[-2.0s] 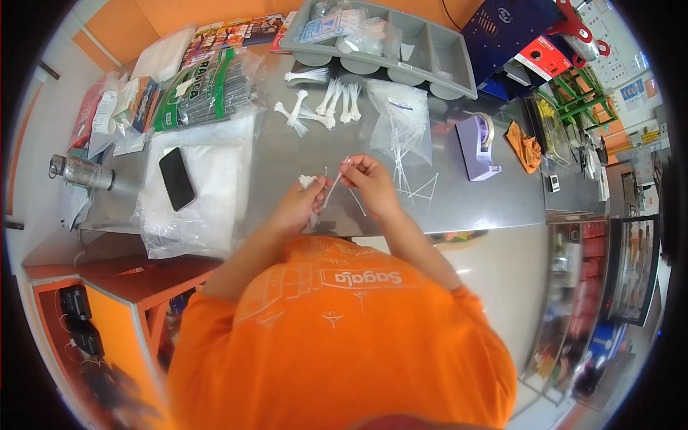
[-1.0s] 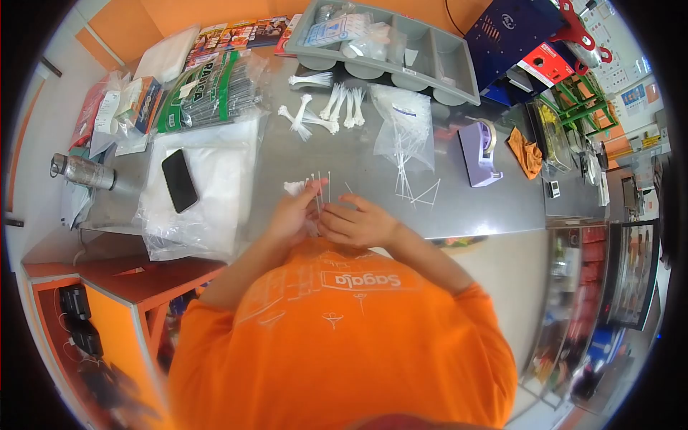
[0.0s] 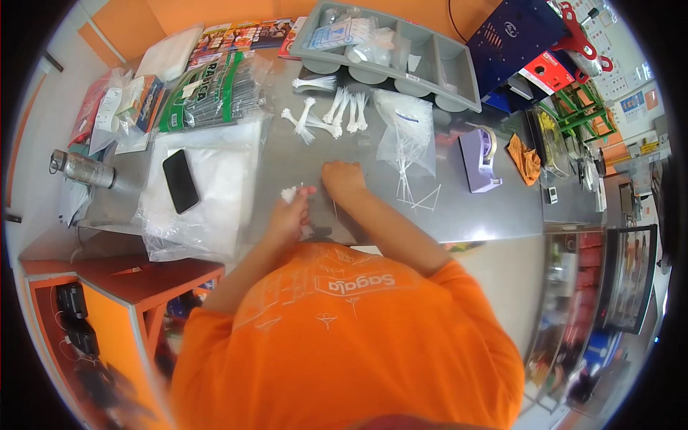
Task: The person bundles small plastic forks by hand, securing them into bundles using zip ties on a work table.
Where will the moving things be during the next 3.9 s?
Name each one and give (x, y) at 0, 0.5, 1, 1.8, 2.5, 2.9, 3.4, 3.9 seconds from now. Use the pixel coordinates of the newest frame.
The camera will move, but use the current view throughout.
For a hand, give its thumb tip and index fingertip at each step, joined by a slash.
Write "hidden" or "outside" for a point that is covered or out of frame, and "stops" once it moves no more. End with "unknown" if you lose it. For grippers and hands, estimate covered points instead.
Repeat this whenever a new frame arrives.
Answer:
bundle of white zip ties: (297, 209) (291, 208) (295, 213) (321, 208) (325, 206) (324, 206) (330, 214) (330, 217)
single white zip tie: (334, 204) (315, 208) hidden hidden hidden hidden hidden hidden
left hand: (303, 188)/(311, 194) (292, 185)/(303, 186) (299, 189)/(307, 199) (332, 190)/(336, 201) (336, 187)/(341, 193) (332, 186)/(342, 190) (341, 195)/(348, 204) (345, 216)/(345, 225)
right hand: (332, 177)/(331, 176) (307, 197)/(308, 193) (384, 214)/(378, 205) (442, 195)/(444, 196) (435, 192)/(441, 192) (442, 187)/(446, 176) (430, 204)/(432, 191) (430, 213)/(430, 209)

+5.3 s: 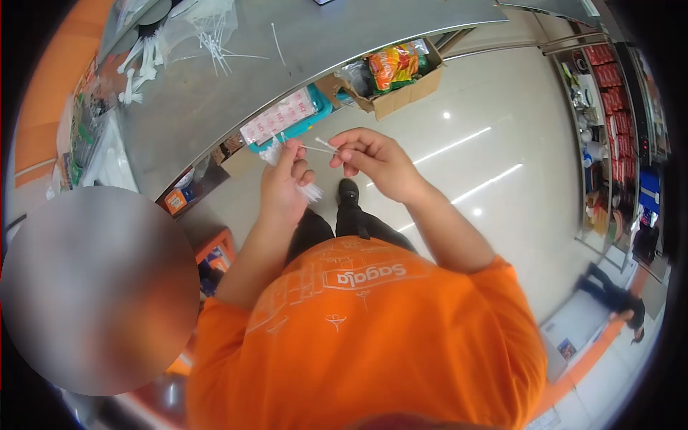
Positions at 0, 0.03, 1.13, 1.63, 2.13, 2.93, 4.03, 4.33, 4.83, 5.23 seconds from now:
bundle of white zip ties: (289, 172) (290, 173) (284, 154) (286, 143) (289, 154) (295, 155) (214, 177) (165, 193) (122, 192) (125, 185)
left hand: (289, 142)/(296, 147) (287, 142)/(294, 147) (290, 143)/(291, 144) (286, 135)/(287, 135) (284, 144)/(288, 150) (294, 145)/(298, 149) (302, 210)/(307, 220) (163, 172)/(174, 176) (114, 173)/(122, 174) (118, 166)/(125, 166)
right hand: (346, 153)/(335, 146) (349, 152)/(336, 143) (295, 152)/(296, 158) (312, 137)/(310, 142) (338, 137)/(337, 138) (328, 139)/(328, 139) (246, 247)/(229, 218) (269, 42)/(282, 35) (256, 50)/(269, 38) (245, 53)/(253, 49)

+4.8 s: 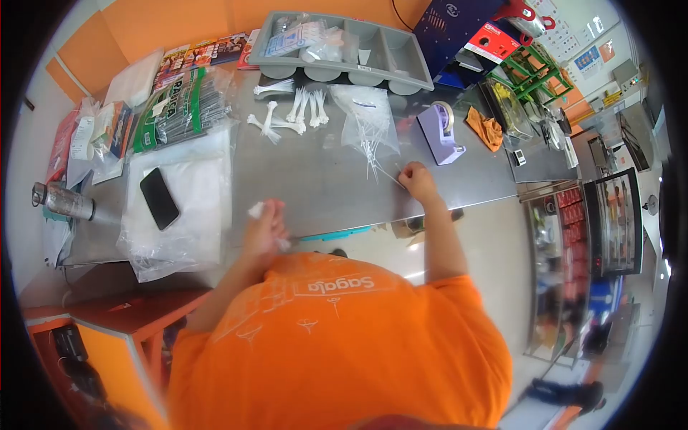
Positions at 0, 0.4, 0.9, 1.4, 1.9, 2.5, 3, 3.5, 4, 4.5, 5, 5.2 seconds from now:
bundle of white zip ties: (268, 224) (269, 218) (327, 202) (336, 212) (322, 204) (330, 189) (319, 203) (308, 208) (297, 201) (277, 203) stops
single white zip tie: (389, 176) (386, 172) (345, 192) hidden hidden hidden hidden hidden hidden hidden hidden hidden
single white zip tie: hidden hidden hidden hidden hidden hidden hidden hidden (336, 173) (304, 176) (290, 170) (285, 168)
left hand: (269, 200)/(279, 207) (271, 195)/(281, 200) (328, 178)/(340, 176) (342, 192)/(351, 199) (323, 179)/(333, 186) (333, 170)/(340, 173) (323, 183)/(330, 192) (311, 188)/(318, 197) (310, 182)/(311, 184) (293, 188)/(292, 189) stops
right hand: (401, 178)/(409, 174) (396, 177)/(399, 175) (352, 199)/(352, 199) (369, 152)/(374, 150) (365, 149)/(364, 151) (351, 190)/(350, 190) (378, 162)/(380, 160) (381, 170)/(384, 170) (333, 194)/(330, 197) (296, 202)/(295, 205) (297, 188)/(292, 192) (300, 187)/(294, 191)

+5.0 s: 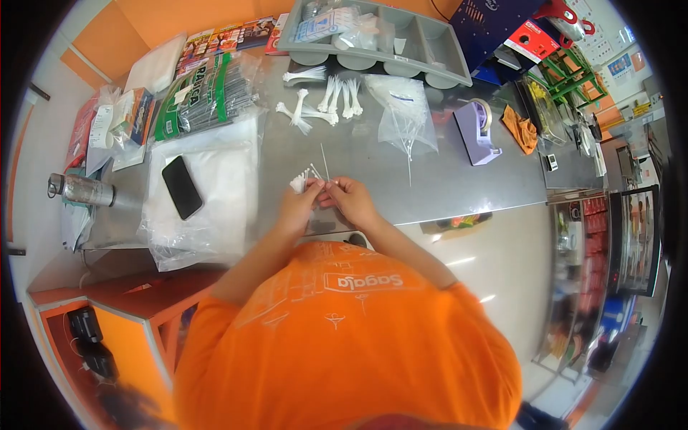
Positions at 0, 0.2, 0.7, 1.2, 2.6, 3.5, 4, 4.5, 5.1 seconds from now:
bundle of white zip ties: (304, 196) (305, 195) (308, 197) (291, 194) (332, 227) (464, 221) (513, 218) hidden hidden
left hand: (322, 180)/(322, 182) (322, 181)/(322, 182) (319, 183)/(321, 183) (299, 178)/(304, 181) (349, 233)/(348, 232) (445, 228)/(444, 223) (517, 221)/(514, 225) (509, 209)/(509, 215) (515, 205)/(514, 214)
right hand: (328, 184)/(322, 188) (331, 183)/(324, 186) (329, 186)/(326, 188) (324, 188)/(321, 193) (336, 210)/(315, 199) (450, 219)/(455, 211) (530, 196)/(520, 192) (517, 223)/(515, 214) (508, 209)/(510, 203)

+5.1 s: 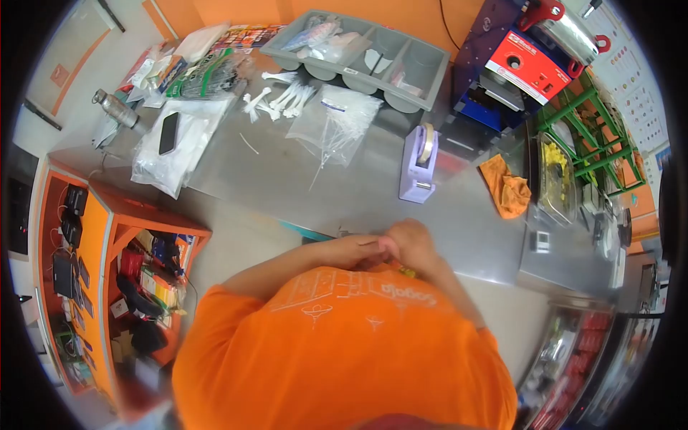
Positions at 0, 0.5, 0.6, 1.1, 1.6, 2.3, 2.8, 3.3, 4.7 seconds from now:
bundle of white zip ties: hidden hidden hidden (393, 228) (417, 209) (417, 234) (419, 234) (420, 234) (412, 233)
left hand: (390, 244)/(394, 259) (391, 246)/(390, 255) (388, 246)/(390, 263) (388, 228)/(380, 234) (421, 209)/(413, 215) (418, 228)/(408, 243) (418, 229)/(415, 243) (417, 227)/(413, 244) (406, 234)/(411, 228)
right hand: (380, 246)/(391, 242) (388, 235)/(392, 236) (387, 237)/(392, 241) (439, 205)/(435, 200) (440, 197)/(440, 197) (422, 237)/(419, 233) (435, 222)/(429, 214) (421, 235)/(419, 227) (410, 219)/(407, 224)

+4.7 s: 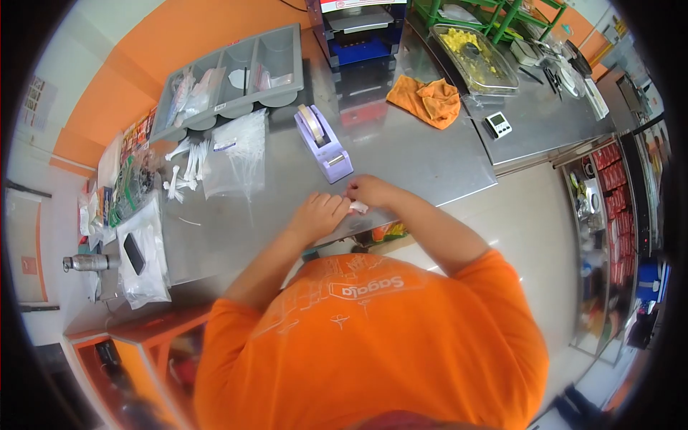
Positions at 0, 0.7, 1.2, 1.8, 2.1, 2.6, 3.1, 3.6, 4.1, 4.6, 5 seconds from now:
bundle of white zip ties: (354, 206) (349, 203) (354, 196) (365, 206) (367, 215) (343, 206) (281, 195) (215, 253) (196, 160) stops
single white zip tie: (189, 221) (189, 221) (189, 221) (189, 221) (189, 221) (189, 221) (189, 221) (189, 221) (189, 221) (202, 227) (213, 232)
left hand: (344, 212)/(345, 204) (339, 225)/(347, 225) (318, 209)/(322, 202) (340, 216)/(340, 208) (338, 224)/(346, 215) (316, 218)/(314, 209) (239, 218)/(239, 210) (172, 276)/(171, 267) (171, 295)/(164, 280) (170, 260)/(166, 247) (195, 237)/(204, 240)
right hand: (346, 194)/(347, 199) (333, 200)/(332, 194) (332, 194)/(335, 197) (354, 200)/(355, 205) (354, 210)/(355, 212) (336, 201)/(338, 201) (277, 201)/(271, 185) (179, 261)/(179, 259) (169, 205)/(171, 193) (191, 255)/(188, 251) (244, 217)/(249, 211)

